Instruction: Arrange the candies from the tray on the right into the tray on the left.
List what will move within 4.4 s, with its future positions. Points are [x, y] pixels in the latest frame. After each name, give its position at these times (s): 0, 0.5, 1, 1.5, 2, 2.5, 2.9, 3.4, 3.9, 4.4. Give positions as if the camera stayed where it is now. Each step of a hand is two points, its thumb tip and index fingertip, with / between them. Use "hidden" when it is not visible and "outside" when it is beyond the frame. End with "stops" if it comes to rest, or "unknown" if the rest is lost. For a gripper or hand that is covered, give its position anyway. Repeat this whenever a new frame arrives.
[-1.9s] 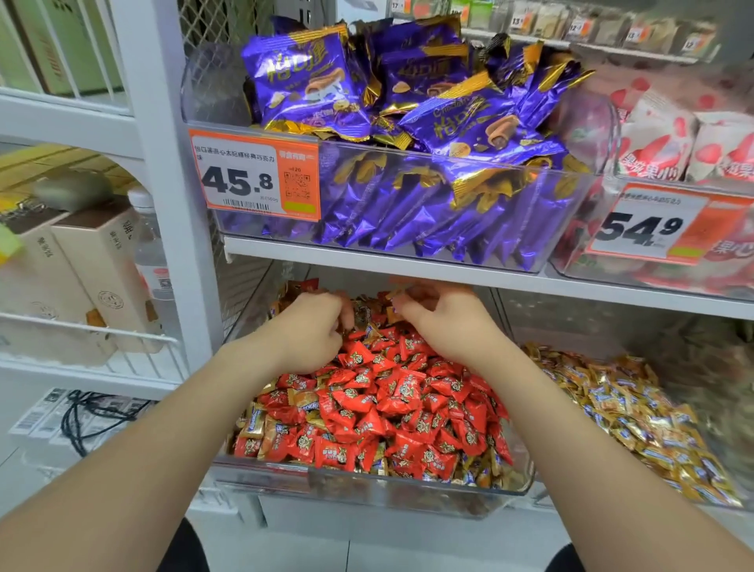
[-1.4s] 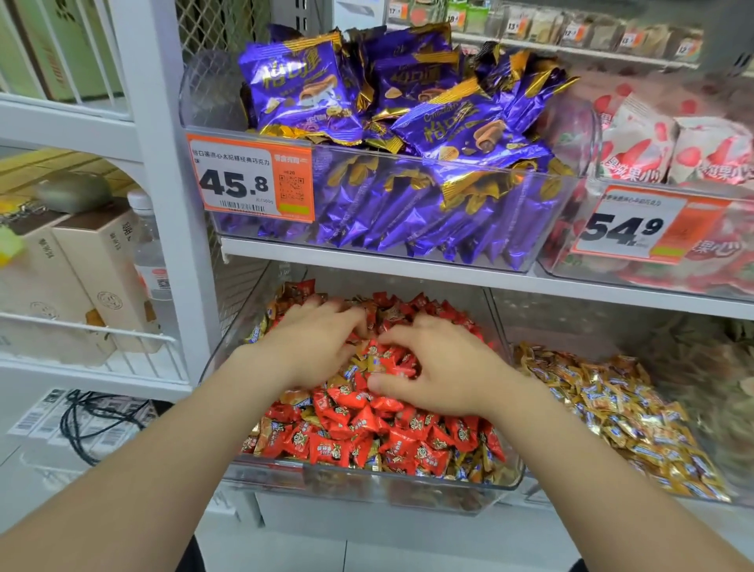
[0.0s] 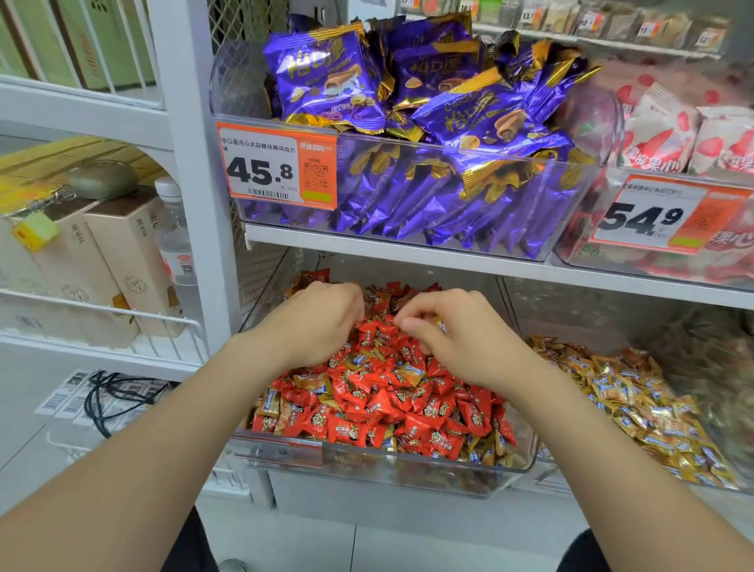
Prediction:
handful of gold-wrapped candies: hidden hidden hidden [351, 336] [336, 321] [317, 371] [327, 362] [349, 335] hidden hidden
handful of gold-wrapped candies: hidden hidden hidden hidden hidden [381, 328] [396, 335] [445, 337] [448, 334] hidden
left hand: [353, 303]/[356, 322] [366, 351]/[354, 362] [367, 364]/[363, 366] [360, 341]/[334, 353] [337, 326]/[346, 330] [326, 392]/[335, 365] [337, 376]/[319, 376] [364, 335]/[361, 346] [392, 321]/[366, 347] [393, 372]/[393, 357]
right hand: [401, 322]/[397, 329] [398, 341]/[427, 368] [395, 322]/[385, 332] [380, 360]/[389, 336] [365, 367]/[380, 350] [384, 324]/[385, 334] [389, 347]/[388, 337] [399, 350]/[412, 342] [425, 349]/[414, 326] [451, 331]/[423, 346]

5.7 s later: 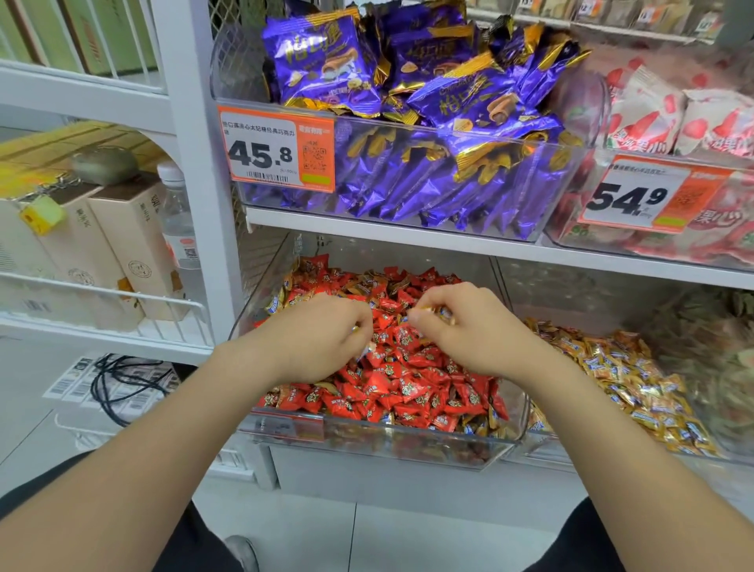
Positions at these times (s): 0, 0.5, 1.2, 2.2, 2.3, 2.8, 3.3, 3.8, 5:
pile of red-wrapped candies: [386, 356] [386, 356] [386, 356] [386, 356] [386, 356] [386, 356] [386, 356] [386, 356] [396, 341]
handful of gold-wrapped candies: hidden [323, 324] [326, 357] [315, 304] [319, 310] [364, 316] [422, 323] [598, 364] hidden
handful of gold-wrapped candies: [443, 314] [394, 352] [399, 347] [373, 349] [378, 337] [429, 352] [493, 370] [650, 350] hidden
left hand: [366, 327]/[357, 345] [356, 333]/[332, 329] [341, 384]/[342, 370] [335, 299]/[299, 315] [338, 304]/[319, 316] [365, 380]/[352, 352] [467, 322]/[465, 332] [637, 374]/[618, 370] [394, 375]/[378, 356]
right hand: [411, 311]/[415, 328] [347, 365]/[363, 359] [362, 353]/[364, 348] [349, 357]/[355, 344] [361, 344]/[375, 343] [434, 334]/[463, 359] [467, 301]/[469, 346] [632, 353]/[655, 379] [431, 374]/[427, 341]

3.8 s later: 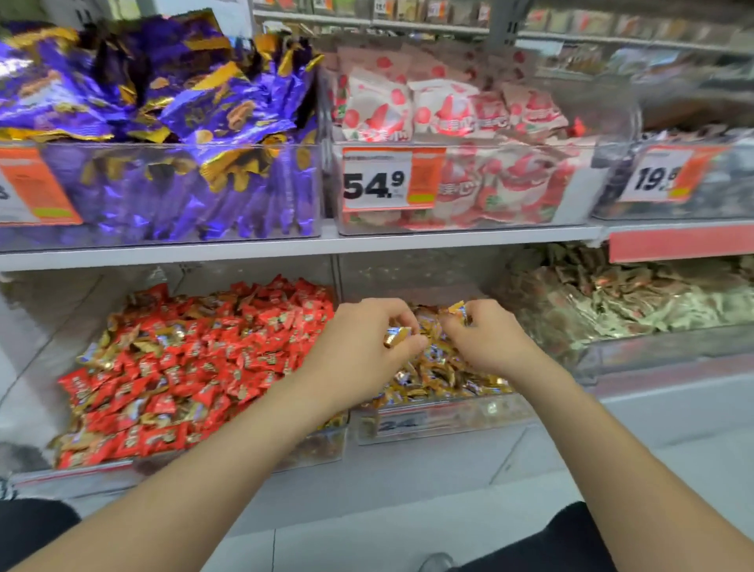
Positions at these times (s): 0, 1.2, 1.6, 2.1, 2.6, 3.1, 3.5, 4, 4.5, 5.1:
pile of red-wrapped candies: [200, 366] [214, 360] [192, 366] [187, 347] [167, 355] stops
left hand: [428, 337]/[415, 337] [225, 394]/[214, 377] [203, 368]/[202, 357] [247, 388]/[227, 386] [267, 425]/[268, 381] [260, 373]/[241, 376] [281, 392]/[279, 364] [277, 361]/[277, 360] [250, 361]/[249, 365] [242, 362]/[241, 359]
right hand: [446, 317]/[464, 336] [270, 382]/[266, 350] [248, 354]/[230, 318] [300, 395]/[276, 376] [266, 395]/[267, 382] [294, 323]/[285, 327] [330, 314]/[332, 341] [313, 366]/[302, 368] [298, 399]/[291, 355] [284, 332]/[257, 335]

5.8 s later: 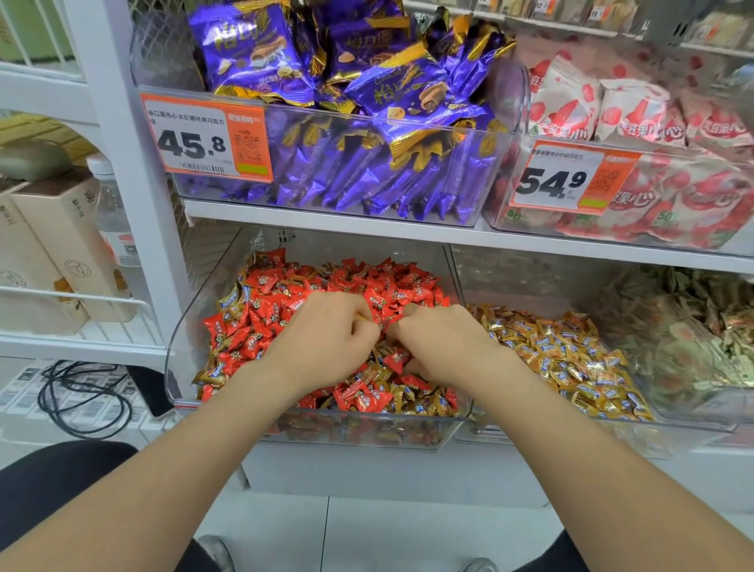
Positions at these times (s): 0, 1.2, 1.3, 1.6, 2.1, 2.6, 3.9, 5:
handful of gold-wrapped candies: hidden hidden hidden hidden [417, 327] [421, 290] hidden hidden
left hand: [364, 320]/[368, 336] [374, 375]/[373, 359] [370, 369]/[371, 357] [369, 381]/[370, 357] [357, 312]/[346, 335] [409, 319]/[415, 322] [516, 383]/[522, 387] [402, 390]/[378, 384]
right hand: [404, 362]/[393, 332] [428, 357]/[402, 368] [423, 356]/[402, 360] [417, 367]/[400, 341] [399, 340]/[406, 340] [418, 284]/[407, 284] [551, 325]/[534, 333] [445, 376]/[413, 384]

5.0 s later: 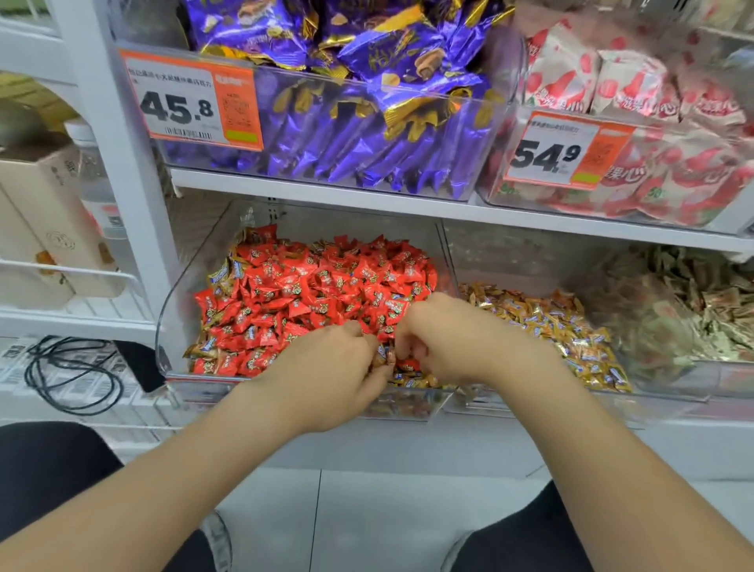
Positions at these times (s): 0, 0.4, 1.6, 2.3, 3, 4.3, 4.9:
handful of gold-wrapped candies: hidden hidden [393, 278] hidden hidden [489, 294] [468, 277]
handful of gold-wrapped candies: hidden hidden [351, 288] [330, 307] hidden hidden [379, 314]
left hand: [393, 363]/[370, 357] [363, 370]/[348, 364] [363, 298]/[350, 283] [335, 273]/[336, 290] [355, 332]/[344, 317] [383, 363]/[374, 333] [409, 285]/[387, 314]
right hand: [435, 350]/[404, 357] [431, 346]/[400, 348] [395, 280]/[387, 265] [407, 282]/[389, 294] [366, 328]/[390, 298] [494, 299]/[502, 326] [464, 290]/[486, 308]

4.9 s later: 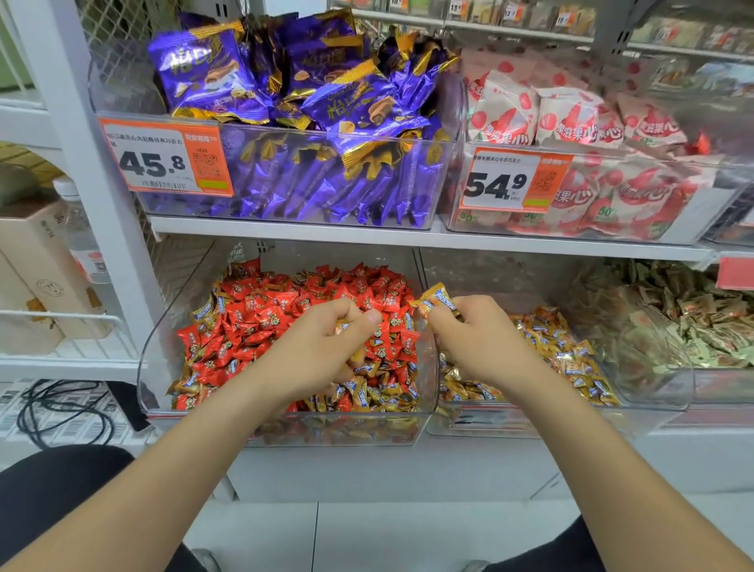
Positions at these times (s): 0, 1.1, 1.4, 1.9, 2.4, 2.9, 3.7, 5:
pile of red-wrapped candies: [295, 324] [295, 324] [295, 324] [295, 324] [291, 332] [300, 319] [311, 320] [305, 324]
red-wrapped candy: hidden [539, 393] [512, 372] [457, 328] hidden hidden hidden hidden
left hand: [378, 312]/[359, 341] [463, 337]/[487, 349] [465, 364]/[482, 372] [380, 351]/[393, 350] [294, 390]/[225, 334] [255, 375]/[243, 315] [242, 358]/[250, 337] [247, 358]/[223, 360]
right hand: [434, 314]/[455, 330] [545, 337]/[529, 340] [522, 404]/[523, 383] [429, 327]/[428, 326] [308, 378]/[292, 322] [277, 352]/[268, 323] [270, 370]/[260, 359] [300, 366]/[296, 378]

